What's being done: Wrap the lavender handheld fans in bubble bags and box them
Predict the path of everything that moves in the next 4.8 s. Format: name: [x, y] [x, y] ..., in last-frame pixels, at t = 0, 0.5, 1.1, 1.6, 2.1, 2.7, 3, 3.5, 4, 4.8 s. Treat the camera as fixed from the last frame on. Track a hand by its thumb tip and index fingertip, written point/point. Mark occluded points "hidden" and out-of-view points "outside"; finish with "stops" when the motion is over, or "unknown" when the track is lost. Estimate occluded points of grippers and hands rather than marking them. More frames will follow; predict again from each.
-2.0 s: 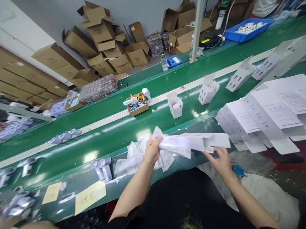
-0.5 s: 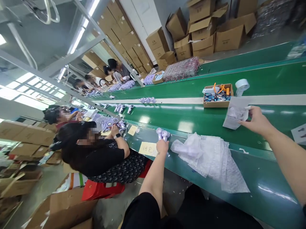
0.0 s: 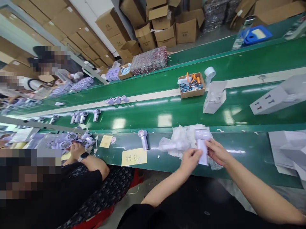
white fan box: outside outside outside outside outside outside outside outside [259, 154] [249, 137]
lavender handheld fan: [203, 145] [264, 189] [272, 194] [270, 194] [258, 188] [261, 189] [278, 184] [229, 156] [212, 149] [247, 140]
bubble bag: hidden [214, 149] [218, 148] [224, 152] [224, 152] [239, 168] [259, 176] [220, 153] [207, 146] [242, 138]
left hand: [198, 150]/[199, 155] [221, 164]/[222, 166] [240, 168]/[236, 163] [250, 165]/[244, 166] [244, 179]/[244, 176] [266, 183]/[264, 181] outside [235, 152]/[228, 150] [214, 148]/[208, 145] [281, 158]/[266, 148]
right hand: [206, 140]/[203, 139] [261, 178]/[254, 170] [276, 189]/[258, 177] [277, 190]/[262, 176] [267, 183]/[258, 169] [280, 189]/[292, 199] outside outside [274, 152]/[261, 153] [260, 159]/[266, 142]

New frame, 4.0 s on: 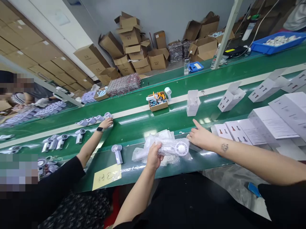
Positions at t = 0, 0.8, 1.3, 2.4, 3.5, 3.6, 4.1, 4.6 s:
white fan box: [197, 144] [197, 134] [184, 118] [182, 109] stops
lavender handheld fan: [173, 149] [198, 137] [185, 119] [182, 110] stops
lavender handheld fan: [118, 153] [118, 153] [118, 153] [168, 150] [194, 167] [197, 166] [204, 168] [208, 165]
bubble bag: [173, 149] [198, 137] [185, 119] [182, 110] stops
bubble bag: hidden hidden hidden [159, 142] [183, 143] [183, 146] [191, 146] [199, 144]
left hand: [161, 143]/[161, 143] [203, 142]/[196, 138] [152, 150]/[152, 143] [166, 153]/[170, 156] [185, 151]/[185, 154] [184, 147]/[184, 153] [192, 156]/[193, 157] [198, 159]/[199, 158]
right hand: [196, 138]/[191, 141] [198, 147]/[199, 134] [183, 123]/[185, 113] [169, 145]/[169, 145] [193, 164]/[187, 156] [194, 161]/[190, 157] [197, 159]/[197, 155] [204, 155]/[207, 157]

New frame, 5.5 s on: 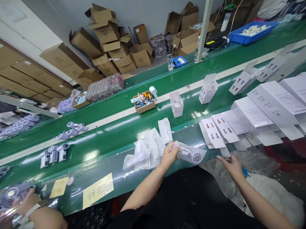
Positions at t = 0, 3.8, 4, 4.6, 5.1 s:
lavender handheld fan: hidden [115, 162] [117, 160] [170, 148] [178, 159]
bubble bag: hidden [152, 157] [152, 157] [158, 153] [159, 146]
left hand: [181, 147]/[180, 149] [123, 164]/[124, 164] [120, 161]/[119, 165] [164, 173]/[162, 167] [162, 152]/[164, 154]
right hand: [222, 154]/[226, 153] [158, 155]/[161, 147] [166, 155]/[168, 151] [165, 145]/[166, 143] [172, 157]/[171, 154]

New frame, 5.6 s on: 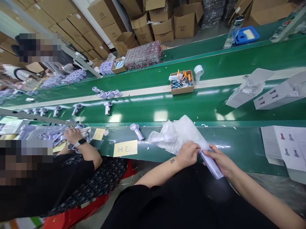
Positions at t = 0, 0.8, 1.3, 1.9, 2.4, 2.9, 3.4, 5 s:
lavender handheld fan: [209, 162] [206, 149] [219, 141] stops
lavender handheld fan: [137, 131] [137, 131] [163, 129] [214, 159] [208, 162] [213, 172] [216, 166] [223, 146]
bubble bag: [193, 134] [205, 149] [219, 142] stops
bubble bag: hidden [181, 136] [181, 136] [183, 133] [196, 136] [197, 143] [205, 137] [225, 146]
left hand: [199, 153]/[201, 153] [165, 134]/[164, 135] [166, 134]/[165, 135] [185, 152]/[186, 149] [198, 150]/[200, 152] [200, 164]/[201, 163] [201, 149]/[200, 148] [218, 133]/[212, 132]
right hand: [204, 151]/[205, 146] [204, 150]/[209, 144] [200, 144]/[203, 139] [213, 154]/[211, 150] [209, 162]/[202, 151] [209, 164]/[209, 159] [211, 159]/[213, 158] unknown

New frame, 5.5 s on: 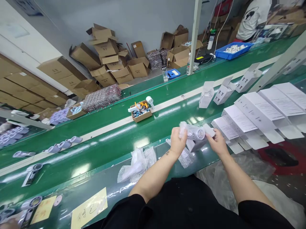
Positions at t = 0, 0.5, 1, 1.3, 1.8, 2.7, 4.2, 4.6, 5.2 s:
white fan box: [200, 139] [202, 139] [197, 142] [193, 133] [171, 113] [177, 109] hidden hidden hidden
white fan box: [226, 129] [226, 129] [226, 129] [219, 139] [208, 139] [187, 138] [174, 116] stops
lavender handheld fan: [182, 155] [182, 155] [182, 155] [182, 155] [182, 155] [179, 134] hidden hidden hidden
lavender handheld fan: [194, 133] [205, 141] [199, 144] [196, 133] [171, 112] [178, 109] hidden hidden hidden
lavender handheld fan: hidden hidden hidden hidden hidden hidden [82, 183] [91, 186] [141, 166]
bubble bag: [183, 156] [183, 156] [183, 156] [183, 156] [183, 156] [180, 134] hidden hidden hidden
bubble bag: [193, 133] [205, 141] [199, 144] [196, 133] [171, 112] [178, 109] hidden hidden hidden
left hand: [188, 133]/[186, 134] [205, 149]/[204, 144] [195, 149]/[195, 148] [193, 138]/[190, 139] [174, 117]/[172, 116] [170, 129]/[168, 131] [139, 167]/[144, 172] [105, 185]/[100, 190] [146, 182]/[149, 182]
right hand: [205, 134]/[207, 129] [205, 138]/[203, 136] [223, 137]/[228, 140] [218, 145]/[221, 149] [210, 148]/[212, 148] [189, 147]/[190, 135] unknown

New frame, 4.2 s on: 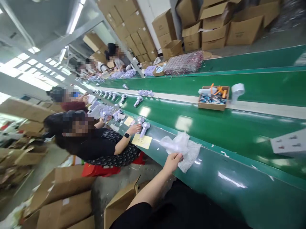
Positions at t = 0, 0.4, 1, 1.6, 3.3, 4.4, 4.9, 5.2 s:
lavender handheld fan: [145, 128] [148, 132] [185, 157] [196, 189] hidden [223, 176] stops
lavender handheld fan: [140, 123] [140, 123] [140, 123] [140, 123] [139, 130] [179, 159] [172, 168] [152, 171]
lavender fan in bubble bag: [172, 146] [172, 146] [172, 146] [172, 146] [172, 146] [160, 137] stops
bubble bag: [189, 155] [188, 155] [184, 154] [201, 158] hidden [223, 177] stops
bubble bag: hidden [179, 140] [179, 140] [179, 140] [179, 140] [179, 140] [176, 143] [172, 144]
left hand: [181, 152]/[182, 157] [153, 137]/[150, 136] [178, 165]/[180, 167] [196, 167]/[198, 170] [150, 135]/[150, 136] [166, 145]/[163, 139] [173, 150]/[175, 151] [173, 157]/[174, 157]

